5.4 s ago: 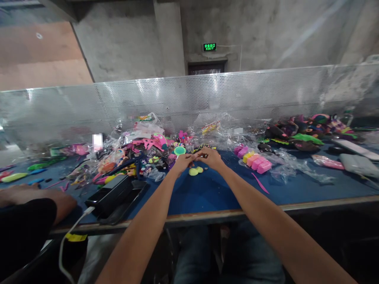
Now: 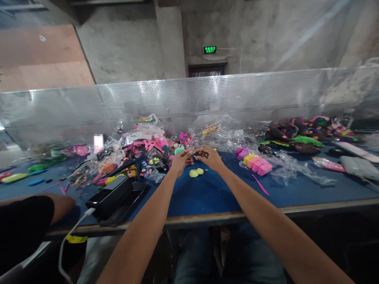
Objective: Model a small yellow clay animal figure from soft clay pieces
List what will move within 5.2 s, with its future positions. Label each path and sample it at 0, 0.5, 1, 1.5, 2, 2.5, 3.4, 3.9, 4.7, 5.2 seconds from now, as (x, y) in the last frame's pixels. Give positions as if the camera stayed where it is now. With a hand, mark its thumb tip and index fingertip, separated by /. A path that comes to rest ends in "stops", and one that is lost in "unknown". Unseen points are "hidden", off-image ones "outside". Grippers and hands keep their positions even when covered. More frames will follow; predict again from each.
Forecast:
left hand: (194, 152)/(193, 152) (195, 152)/(197, 157) stops

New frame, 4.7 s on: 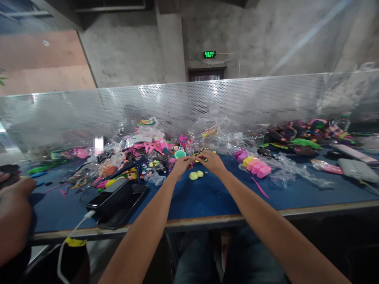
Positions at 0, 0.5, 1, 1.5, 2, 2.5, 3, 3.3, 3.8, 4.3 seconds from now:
left hand: (196, 158)/(196, 162) (196, 157)/(196, 161) (196, 158)/(195, 153) (196, 158)/(196, 155) (192, 153)/(193, 153) (193, 155)/(194, 156) stops

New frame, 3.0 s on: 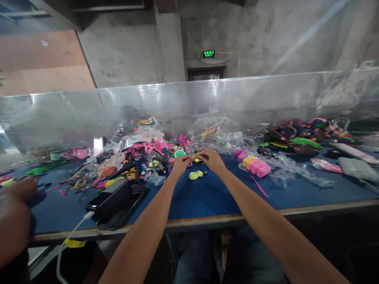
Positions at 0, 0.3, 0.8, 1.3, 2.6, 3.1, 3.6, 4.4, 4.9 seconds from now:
small brown clay wing: (195, 156) (195, 156) (195, 156) (195, 156) (196, 156) (196, 158) (196, 157) (202, 158) (199, 165)
left hand: (196, 156)/(196, 158) (197, 159)/(196, 156) (197, 158)/(195, 156) (196, 158)/(194, 157) (195, 157)/(194, 157) (198, 159)/(196, 158) (196, 158)/(195, 157) (199, 178)/(198, 171) (194, 175)/(200, 168)

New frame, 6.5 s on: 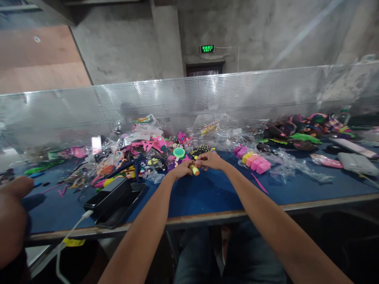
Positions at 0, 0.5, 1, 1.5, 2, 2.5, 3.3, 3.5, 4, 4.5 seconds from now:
yellow clay figure: (194, 170) (193, 167) (191, 151) (184, 184) (196, 218) (196, 217) (197, 218) (196, 217) (196, 213) (196, 205)
small brown clay wing: (197, 164) (195, 163) (195, 151) (192, 178) (205, 214) (205, 215) (203, 213) (202, 213) (203, 211) hidden
left hand: (192, 175)/(196, 168) (192, 173)/(196, 165) (190, 154)/(191, 147) (177, 174)/(185, 166) (191, 194)/(198, 198) (193, 193)/(197, 197) (193, 193)/(196, 198) (192, 192)/(196, 197) (193, 190)/(195, 191) (193, 186)/(196, 187)
right hand: (195, 164)/(196, 165) (194, 164)/(195, 164) (200, 146)/(198, 148) (204, 209)/(212, 177) (208, 217)/(203, 210) (210, 211)/(204, 213) (206, 214)/(204, 218) (206, 210)/(202, 215) (210, 207)/(203, 209) (206, 201)/(201, 199)

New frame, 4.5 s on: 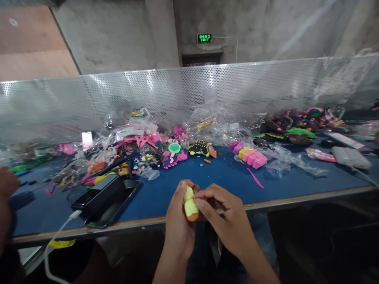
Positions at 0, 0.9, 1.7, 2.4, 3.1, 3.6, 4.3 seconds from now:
yellow clay figure: (190, 204) (184, 174) stops
orange-brown clay lump: (213, 152) (207, 154) (198, 156) (209, 150) hidden hidden (213, 154)
left hand: (186, 184)/(190, 184) (192, 160)/(193, 160) (195, 156)/(195, 157) (188, 154)/(187, 153) (184, 152)/(186, 150) (185, 154)/(184, 150) (188, 155)/(187, 157)
right hand: (200, 200)/(195, 198) (203, 158)/(203, 158) (194, 155)/(195, 159) (206, 155)/(205, 156) (200, 151)/(198, 152) (194, 152)/(191, 152) (187, 154)/(184, 152)

